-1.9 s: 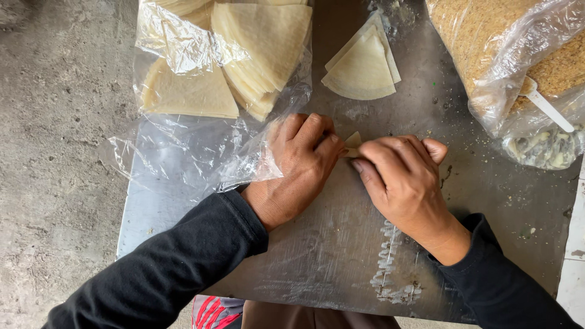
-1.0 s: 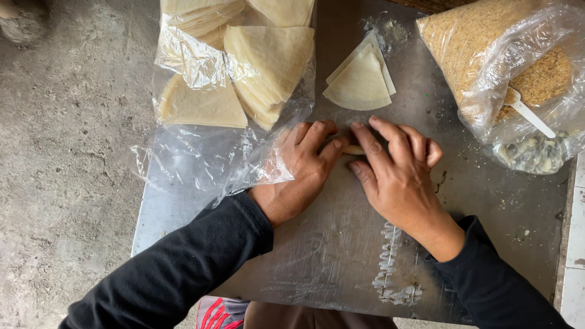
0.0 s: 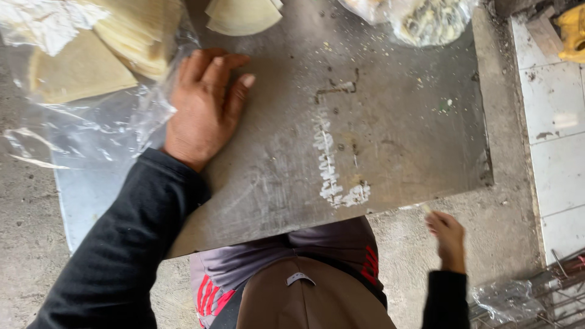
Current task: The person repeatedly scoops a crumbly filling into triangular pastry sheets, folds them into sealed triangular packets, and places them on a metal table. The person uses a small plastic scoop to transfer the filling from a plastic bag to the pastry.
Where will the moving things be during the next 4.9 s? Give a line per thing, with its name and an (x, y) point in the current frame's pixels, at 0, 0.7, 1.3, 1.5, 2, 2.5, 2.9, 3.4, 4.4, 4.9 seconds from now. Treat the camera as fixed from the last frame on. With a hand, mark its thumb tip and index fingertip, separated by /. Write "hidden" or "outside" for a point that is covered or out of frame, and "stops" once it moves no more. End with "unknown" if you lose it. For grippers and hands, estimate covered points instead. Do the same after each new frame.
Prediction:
triangular pastry sheet: (243, 13) (243, 13) outside outside outside (262, 57) (266, 78) stops
small white plastic scoop: outside outside outside outside outside outside outside outside outside (317, 60)
left hand: (248, 78)/(240, 59) (211, 60)/(197, 24) (210, 55)/(195, 19) (213, 56)/(200, 21) (224, 63)/(218, 33) (242, 70)/(241, 59) (252, 97)/(244, 80) (249, 97)/(240, 84) (246, 97)/(240, 84) (243, 99)/(236, 84)
right hand: (427, 203)/(425, 199) (509, 111)/(507, 105) (254, 29)/(250, 27) (251, 2)/(255, 2) outside (285, 86)/(278, 76) (294, 82)/(292, 63) outside outside (337, 63)/(329, 57)

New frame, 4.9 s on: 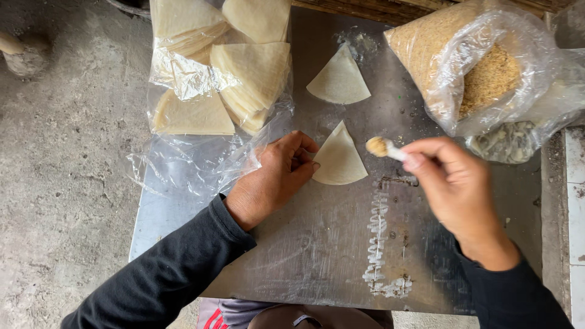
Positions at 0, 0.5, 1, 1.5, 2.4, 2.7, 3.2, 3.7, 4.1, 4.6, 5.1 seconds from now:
small white plastic scoop: (391, 151) (346, 162) (349, 160) (537, 91) (502, 94) (456, 131) (349, 160) (351, 160) (517, 91) (477, 108) (477, 108)
left hand: (315, 168)/(312, 153) (312, 168)/(313, 151) (312, 169)/(313, 153) (309, 168)/(312, 152) (311, 168)/(312, 152) (310, 167)/(311, 153) (309, 166)/(311, 151) (311, 165)/(312, 151) (312, 157)/(314, 146) (319, 161)/(320, 149) (325, 166)/(324, 154)
right hand: (410, 161)/(404, 152) (364, 170)/(358, 161) (370, 173)/(365, 165) (547, 119)/(536, 113) (522, 100)/(524, 97) (478, 143)/(480, 138) (371, 166)/(366, 162) (374, 169)/(370, 166) (534, 118)/(525, 113) (382, 186)/(378, 167) (372, 172)/(362, 164)

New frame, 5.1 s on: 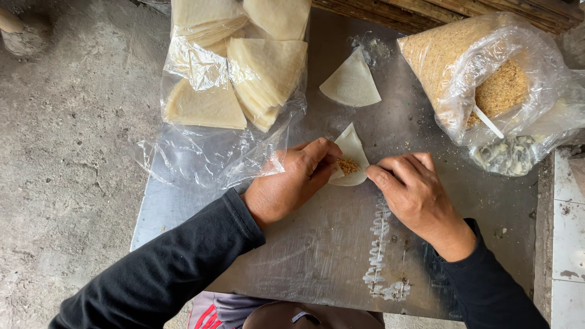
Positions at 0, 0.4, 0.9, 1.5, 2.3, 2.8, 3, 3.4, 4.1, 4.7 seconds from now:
left hand: (333, 168)/(333, 156) (337, 172)/(338, 158) (336, 178)/(342, 164) (323, 185)/(341, 167) (328, 183)/(343, 167) (335, 172)/(342, 153) (336, 168)/(339, 151) (334, 181)/(339, 166) (337, 167)/(332, 162) (336, 162)/(335, 152)
right hand: (377, 177)/(368, 167) (364, 176)/(357, 168) (348, 181)/(349, 172) (350, 189)/(349, 174) (358, 180)/(351, 174) (358, 174)/(358, 165) (352, 180)/(353, 170) (346, 183)/(348, 172) (346, 174)/(349, 167) (346, 168)/(350, 156)

